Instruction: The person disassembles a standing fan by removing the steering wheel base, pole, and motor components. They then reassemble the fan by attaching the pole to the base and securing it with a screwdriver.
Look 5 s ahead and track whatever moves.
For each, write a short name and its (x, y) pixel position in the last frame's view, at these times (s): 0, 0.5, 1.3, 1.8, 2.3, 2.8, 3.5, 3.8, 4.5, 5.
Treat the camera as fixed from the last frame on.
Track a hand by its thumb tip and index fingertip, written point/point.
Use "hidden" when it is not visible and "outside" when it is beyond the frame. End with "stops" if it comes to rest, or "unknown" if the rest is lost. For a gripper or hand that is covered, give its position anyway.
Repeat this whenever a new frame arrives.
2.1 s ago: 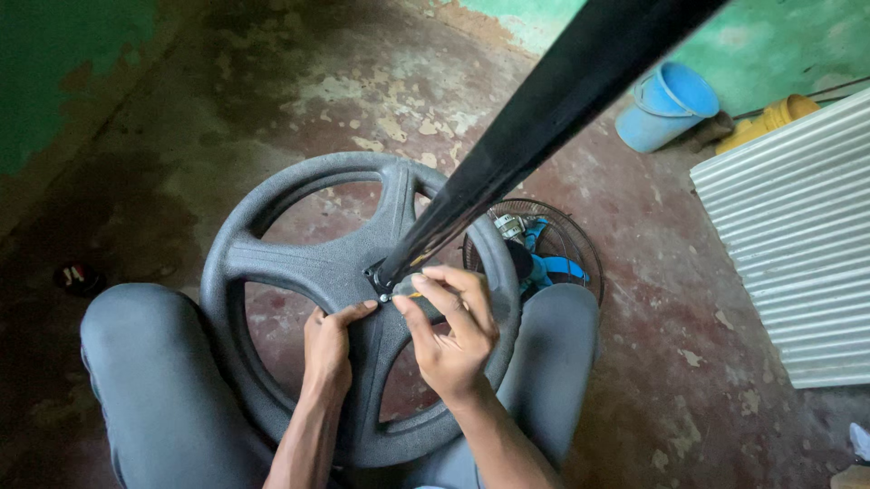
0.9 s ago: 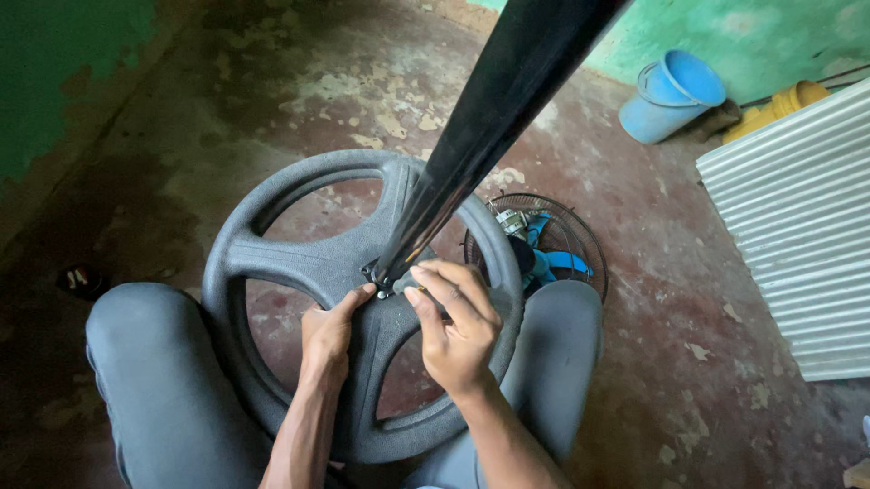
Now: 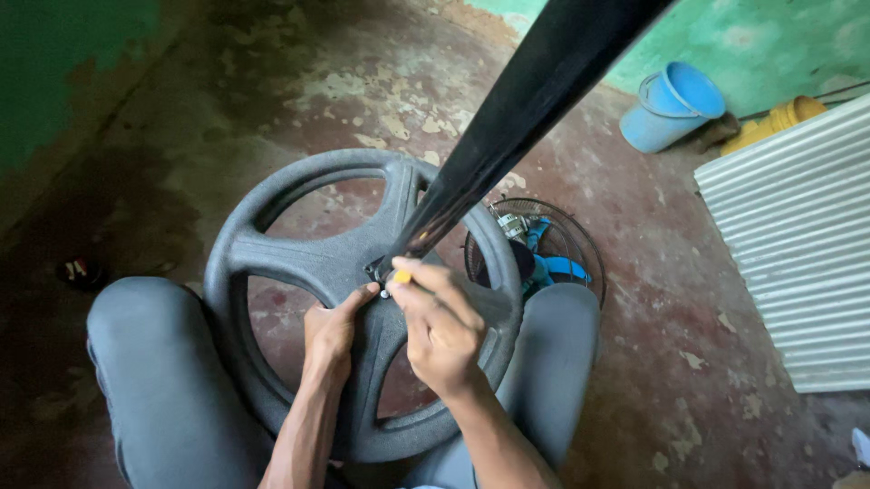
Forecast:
right hand: (402, 288)/(397, 281) (414, 287)/(418, 264) (413, 281)/(415, 263) (397, 286)/(402, 275) (413, 282)/(414, 260) (411, 292)/(413, 277) (408, 291)/(412, 270) (415, 286)/(424, 275) (411, 285)/(418, 261) (393, 303)/(382, 281)

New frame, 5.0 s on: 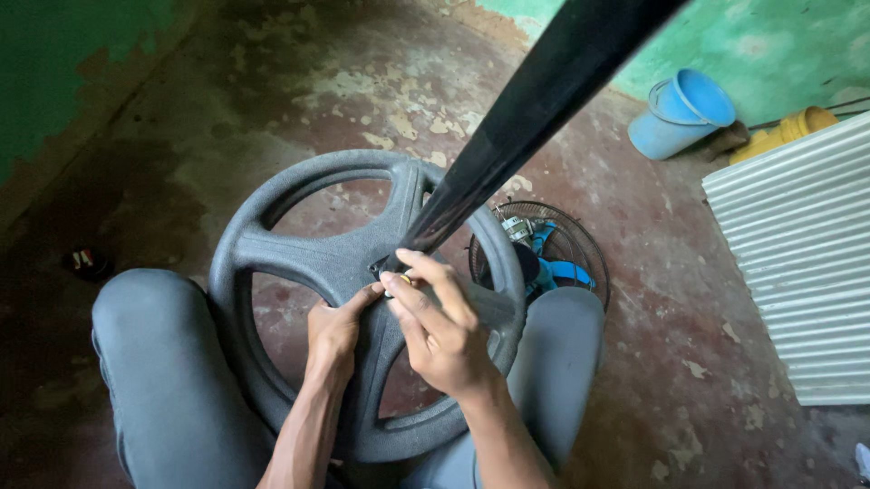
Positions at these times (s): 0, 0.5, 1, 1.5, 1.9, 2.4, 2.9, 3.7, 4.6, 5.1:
gray and yellow screwdriver: (404, 280) (411, 278) (408, 278) (406, 275) (409, 276) (410, 274) (415, 274) (415, 275) (421, 280) (398, 284)
right hand: (401, 300)/(392, 277) (412, 283)/(415, 276) (411, 279)/(416, 267) (413, 282)/(417, 267) (404, 276)/(417, 262) (403, 278)/(418, 262) (410, 275)/(414, 265) (407, 280)/(423, 259) (416, 284)/(427, 262) (398, 301)/(400, 277)

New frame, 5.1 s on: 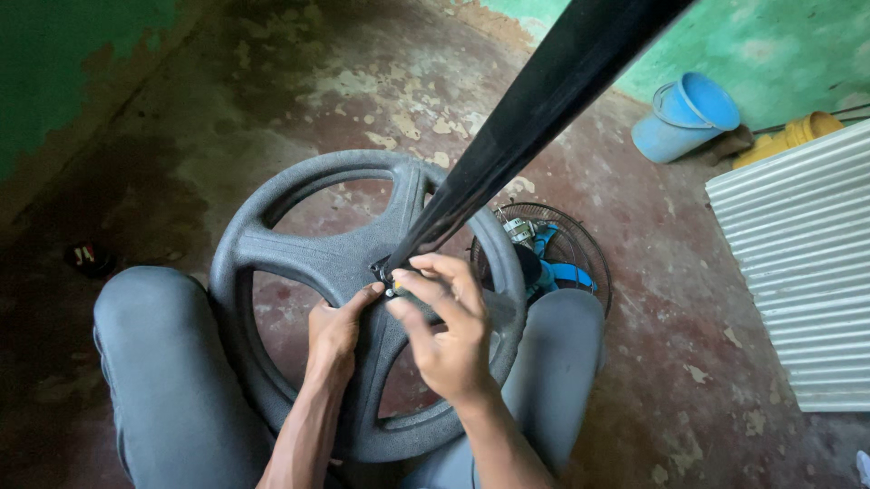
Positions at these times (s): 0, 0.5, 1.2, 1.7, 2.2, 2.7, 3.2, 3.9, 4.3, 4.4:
gray and yellow screwdriver: (400, 285) (416, 279) stops
right hand: (400, 303)/(402, 279) (412, 286)/(419, 275) (416, 283)/(421, 265) (430, 285)/(424, 270) (424, 282)/(434, 262) stops

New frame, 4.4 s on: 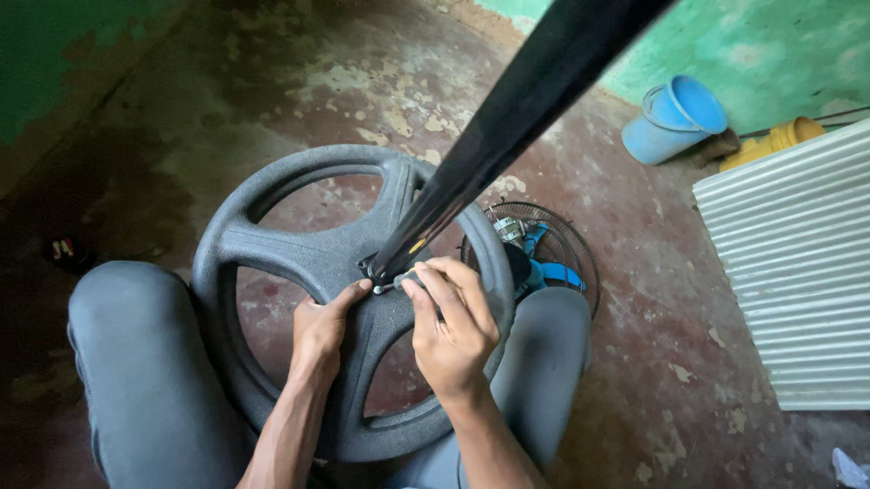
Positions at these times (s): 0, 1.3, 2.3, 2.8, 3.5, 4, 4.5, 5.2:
gray and yellow screwdriver: (406, 278) (409, 277) (400, 274) (401, 271) (412, 280) (415, 277) (395, 301) (423, 290)
right hand: (412, 279)/(422, 264) (409, 280)/(423, 256) (396, 285)/(398, 270) (406, 280)/(403, 267) (405, 282)/(420, 265) (411, 275)/(423, 256) (395, 314)/(384, 315) (427, 285)/(426, 282)

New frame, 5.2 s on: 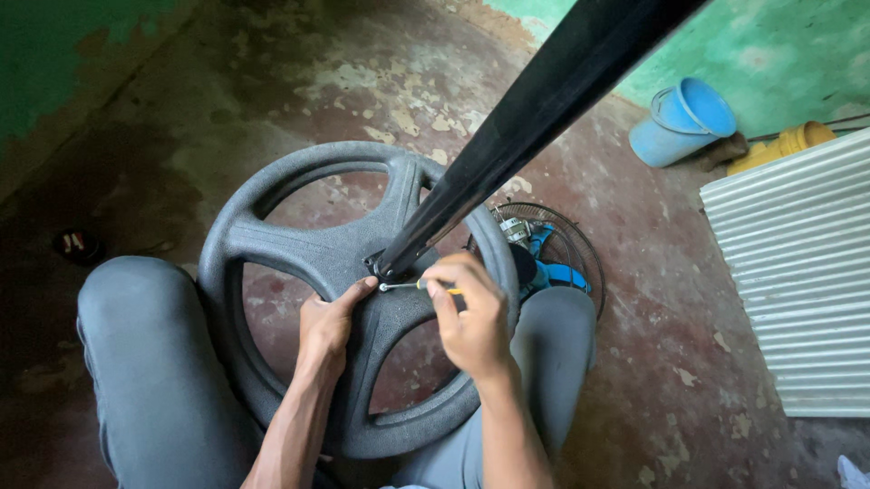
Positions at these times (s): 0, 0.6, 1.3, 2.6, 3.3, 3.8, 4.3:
gray wheel-shaped fan base: (363, 283) (363, 281) (362, 281) (359, 273) (267, 253) (276, 264) (270, 271)
black fan pole: (514, 133) (516, 134) (521, 134) (407, 143) (225, 110) (210, 187) (207, 231)
gray and yellow screwdriver: (431, 287) (456, 301) (389, 303) (488, 360) (478, 287) (436, 295) (433, 301)
small silver screw: (383, 287) (385, 286) (381, 285) (457, 307) (461, 246) hidden hidden
left hand: (370, 282)/(365, 281) (371, 282)/(364, 280) (368, 281)/(364, 285) (359, 268)/(353, 273) (267, 251)/(244, 271) (272, 269)/(243, 292) (271, 282)/(244, 307)
right hand: (435, 282)/(433, 279) (418, 285)/(420, 284) (379, 285)/(384, 291) (470, 305)/(464, 305) (470, 245)/(465, 247) (432, 262)/(428, 265) (428, 269)/(428, 268)

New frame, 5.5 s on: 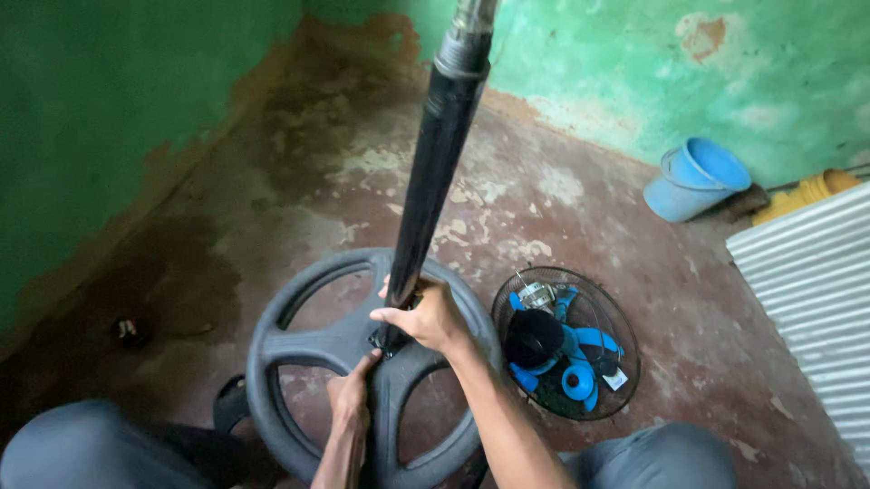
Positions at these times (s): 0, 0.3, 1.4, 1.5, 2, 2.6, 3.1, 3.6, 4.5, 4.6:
gray wheel-shaped fan base: (377, 353) (378, 362) (382, 370) (379, 368) (357, 350) (330, 338) (336, 334) (332, 337) (333, 316) (333, 316)
black fan pole: (432, 170) (436, 183) (487, 179) (499, 179) (566, 187) (549, 209) (525, 220) (508, 219) (446, 265) (441, 282)
gray and yellow screwdriver: hidden hidden hidden hidden (472, 278) (462, 283) (438, 293) (435, 294) (444, 328) (445, 332)
left hand: (377, 354)/(373, 367) (372, 361)/(367, 358) (368, 371)/(368, 372) (365, 372)/(364, 372) (345, 353)/(349, 349) (326, 338)/(320, 350) (332, 340)/(330, 347) (327, 342)/(330, 345) (386, 303)/(401, 314) (399, 296)/(414, 303)
right hand: (376, 316)/(389, 296) (381, 316)/(393, 304) (412, 307)/(421, 292) (414, 304)/(422, 291) (429, 272)/(435, 270) (429, 278)/(435, 279) (407, 289)/(413, 285) (404, 290)/(410, 289) (423, 287)/(423, 294) (428, 283)/(424, 298)

